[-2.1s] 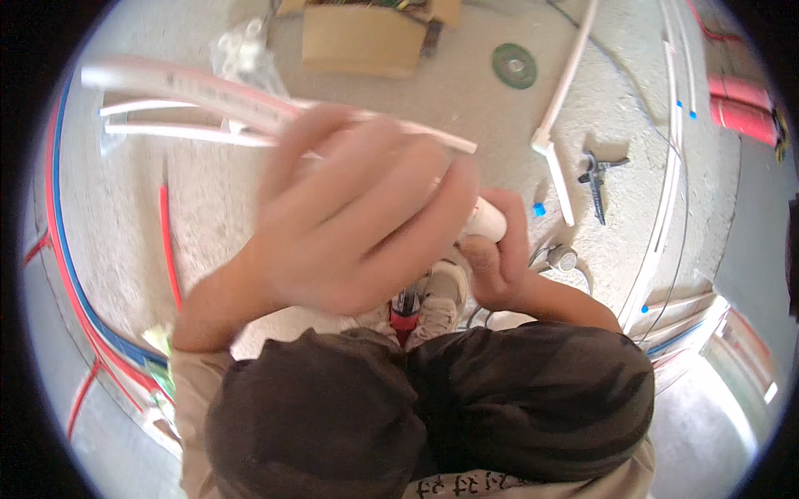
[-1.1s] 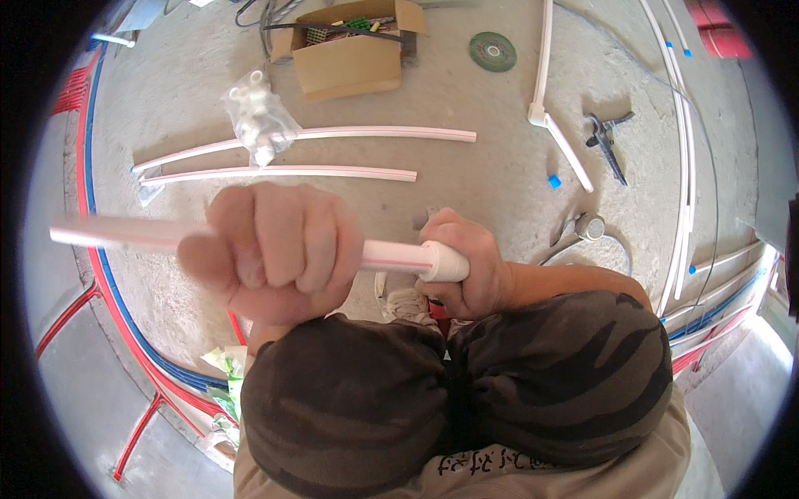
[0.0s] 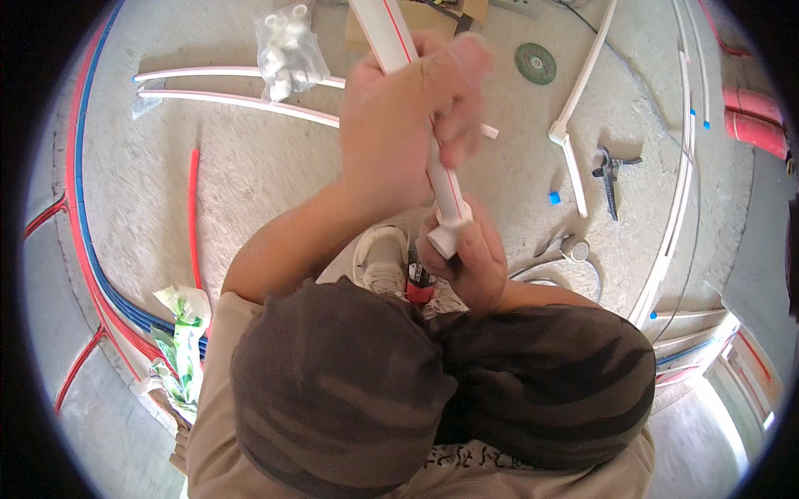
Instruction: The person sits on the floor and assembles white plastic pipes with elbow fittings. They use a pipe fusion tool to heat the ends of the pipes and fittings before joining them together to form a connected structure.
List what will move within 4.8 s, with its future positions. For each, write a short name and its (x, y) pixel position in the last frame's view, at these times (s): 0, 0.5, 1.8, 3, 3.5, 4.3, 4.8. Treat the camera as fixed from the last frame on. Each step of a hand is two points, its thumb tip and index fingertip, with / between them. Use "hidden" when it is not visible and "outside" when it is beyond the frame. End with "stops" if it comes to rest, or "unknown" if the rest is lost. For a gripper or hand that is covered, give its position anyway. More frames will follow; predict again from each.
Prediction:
white pipe with elbow fitting: (412, 87) (426, 100) (441, 81) (357, 142) (335, 164) (382, 100) (433, 97)
left hand: (462, 45)/(437, 99) (468, 83)/(443, 109) (493, 83)/(458, 104) (479, 148)/(448, 184) (470, 166)/(429, 194) (423, 74)/(403, 118) (471, 85)/(447, 134)
right hand: (465, 231)/(432, 213) (406, 245)/(421, 232) (412, 246)/(424, 216) (432, 242)/(430, 191) (438, 245)/(430, 195) (423, 248)/(422, 213) (422, 250)/(419, 243)

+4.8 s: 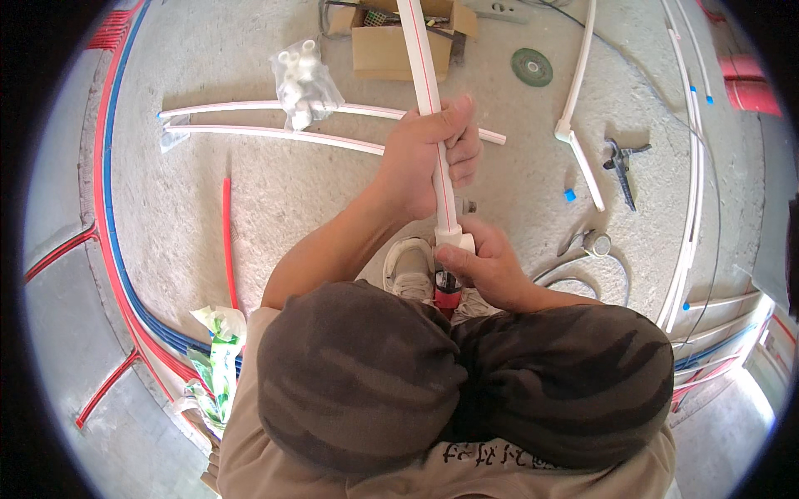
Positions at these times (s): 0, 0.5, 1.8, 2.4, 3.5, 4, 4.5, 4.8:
white pipe with elbow fitting: (431, 110) (382, 109) (371, 133) (379, 199) (350, 147) (321, 118) (349, 113) (344, 95)
left hand: (460, 94)/(446, 140) (420, 104)/(409, 135) (376, 87)/(369, 127) (267, 140)/(370, 181) (419, 137)/(404, 187) (358, 101)/(351, 141) (390, 107)/(378, 136) (393, 100)/(378, 126)
right hand: (438, 250)/(437, 246) (433, 249)/(429, 222) (479, 179)/(447, 235) (535, 284)/(508, 367) (428, 264)/(433, 241) (575, 338)/(560, 333) (552, 386)/(542, 371) (561, 405)/(548, 386)

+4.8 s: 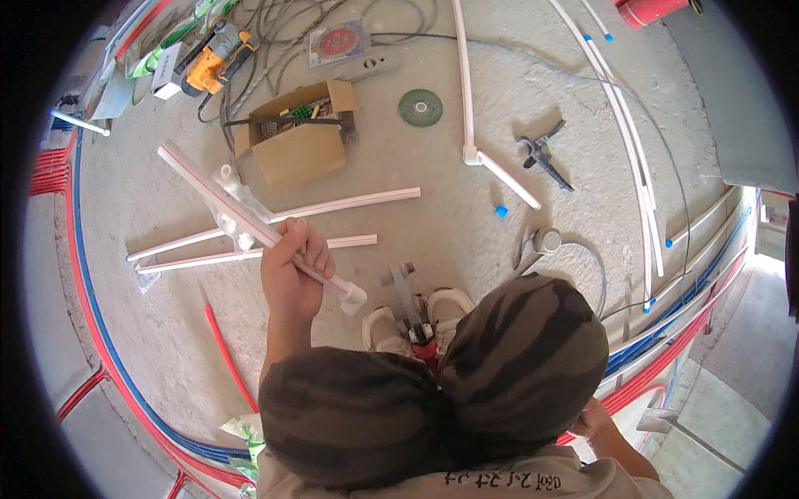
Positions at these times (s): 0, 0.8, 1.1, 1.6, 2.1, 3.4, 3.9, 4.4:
white pipe with elbow fitting: (262, 233) (167, 198) (127, 243) (283, 334) (210, 439) (310, 370) (210, 410) (296, 198)
black smartphone: hidden hidden (561, 406) (589, 271) (250, 397) hidden hidden hidden
left hand: (301, 221)/(299, 247) (205, 179)/(196, 208) (164, 239)/(160, 269) (311, 379)/(318, 372) (243, 436)/(237, 428) (331, 396)/(330, 387) (238, 420)/(242, 412) (293, 193)/(306, 191)
right hand: (570, 399)/(555, 385) (584, 370)/(559, 362) (589, 363)/(568, 363) (578, 349)/(565, 292) (293, 411)/(306, 379) (311, 428)/(323, 414) (515, 165)/(513, 168) (392, 267)/(376, 229)

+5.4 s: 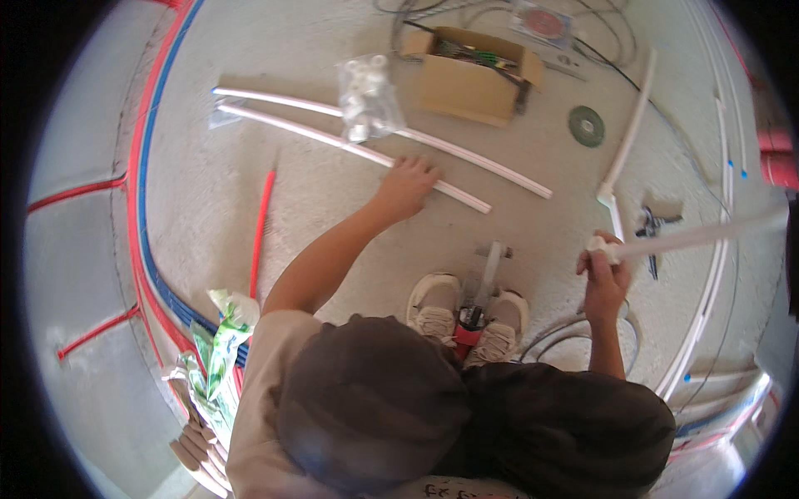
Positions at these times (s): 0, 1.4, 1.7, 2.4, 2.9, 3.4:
white pipe with elbow fitting: (693, 237) (695, 256) (685, 252) (682, 250) stops
short white pipe with red stripe: (360, 151) (332, 169) (309, 165) stops
left hand: (419, 191)/(435, 177) (397, 185)/(399, 182) (382, 171)/(382, 170) (374, 175)/(379, 168) stops
right hand: (600, 251)/(600, 235) (604, 250)/(601, 239) (594, 250)/(593, 243) (586, 252)/(583, 245) stops

